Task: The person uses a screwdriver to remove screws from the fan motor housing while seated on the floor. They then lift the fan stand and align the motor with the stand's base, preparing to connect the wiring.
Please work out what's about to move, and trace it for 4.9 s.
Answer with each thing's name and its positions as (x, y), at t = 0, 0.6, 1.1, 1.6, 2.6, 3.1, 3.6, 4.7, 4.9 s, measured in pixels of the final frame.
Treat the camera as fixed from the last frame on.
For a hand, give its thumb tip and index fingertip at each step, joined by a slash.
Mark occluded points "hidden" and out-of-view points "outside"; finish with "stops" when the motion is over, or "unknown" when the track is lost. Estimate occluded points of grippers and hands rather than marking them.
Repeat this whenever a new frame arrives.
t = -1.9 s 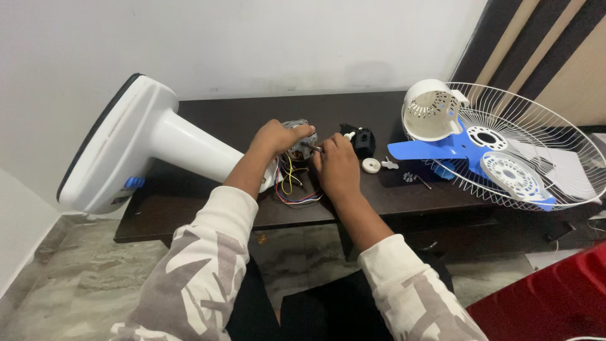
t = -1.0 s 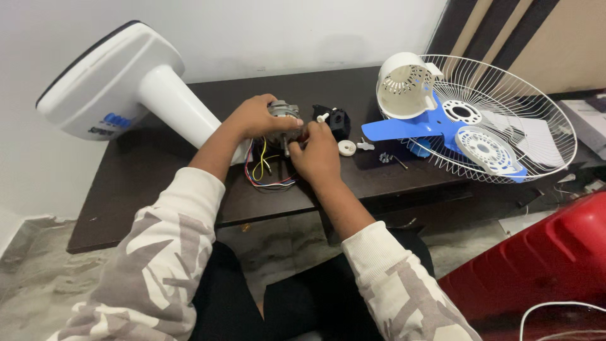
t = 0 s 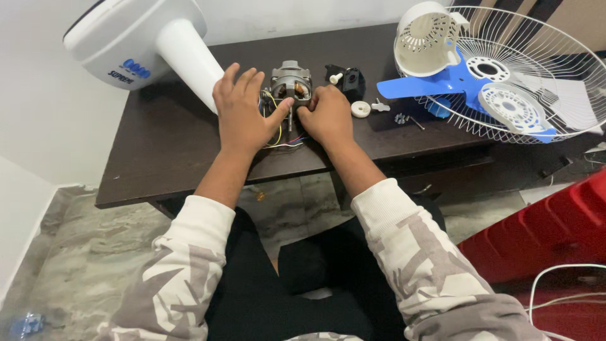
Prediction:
white fan stand with base: (166, 45) (168, 43) (169, 43) (176, 40) (184, 43) (177, 49) (129, 63) (109, 78) (89, 70)
grey metal fan motor: (291, 85) (290, 86) (290, 86) (292, 89) (279, 83) (281, 89) (280, 92) (275, 87) (275, 86)
left hand: (288, 103)/(260, 77) (279, 108)/(269, 86) (267, 112)/(269, 82) (245, 90)/(237, 74) (238, 92)/(196, 84) (212, 83)/(218, 85) (193, 81)/(201, 73) (216, 87)/(203, 75) (217, 83)/(196, 73)
right hand: (302, 109)/(316, 110) (305, 109)/(317, 75) (304, 113)/(314, 68) (304, 116)/(315, 80) (290, 117)/(302, 69) (282, 119)/(303, 76) (284, 102)/(302, 86) (282, 117)/(298, 67) (286, 114)/(299, 66)

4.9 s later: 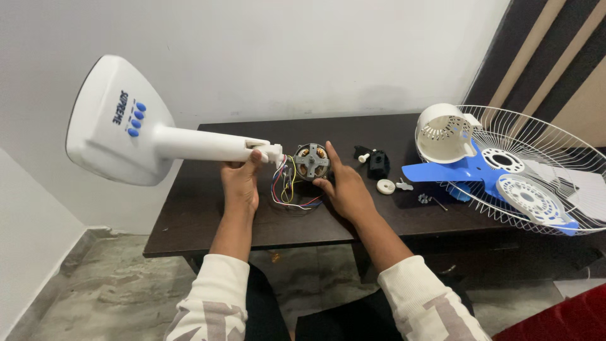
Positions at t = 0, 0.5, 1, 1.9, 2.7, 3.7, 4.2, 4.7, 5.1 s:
white fan stand with base: (156, 137) (161, 136) (146, 145) (167, 139) (179, 130) (195, 130) (209, 125) (213, 122) (224, 117)
grey metal fan motor: (312, 161) (315, 160) (309, 162) (326, 137) stops
small blue screwdriver: hidden hidden hidden (350, 208) (348, 200) (291, 168) (296, 171) stops
left hand: (258, 152)/(240, 143) (250, 152)/(249, 138) (246, 147)/(234, 142) (252, 149)/(248, 145) (259, 152)/(253, 144) (270, 153)/(262, 146) (279, 156)/(267, 147) (280, 157)/(265, 147) (285, 160)/(271, 151)
right hand: (315, 183)/(330, 142) (318, 179)/(332, 144) (318, 178)/(329, 164) (348, 233)/(352, 213) (360, 208)/(356, 195) (297, 172)/(298, 174) (297, 176)/(299, 173) (297, 173)/(297, 167) (304, 169)/(305, 175)

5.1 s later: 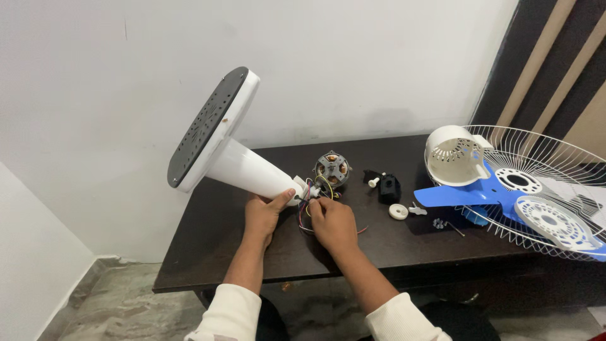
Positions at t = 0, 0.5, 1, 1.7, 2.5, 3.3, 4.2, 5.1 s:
right hand: (312, 199)/(312, 205) (309, 202)/(310, 203) (308, 203)/(308, 197) (314, 197)/(317, 203) (300, 204)/(301, 199) (314, 201)/(319, 205) (309, 206)/(308, 195) (307, 196)/(311, 197)

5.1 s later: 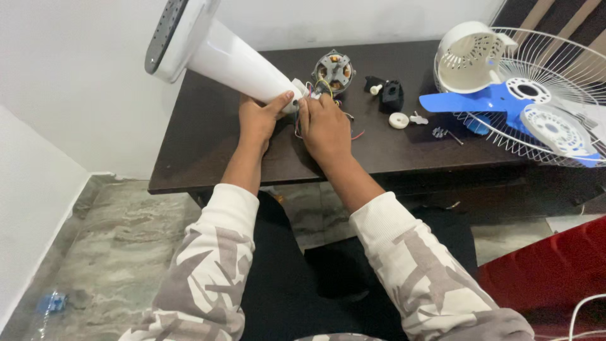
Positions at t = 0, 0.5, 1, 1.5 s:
white fan stand with base: (213, 45) (217, 40) (223, 44) (227, 51)

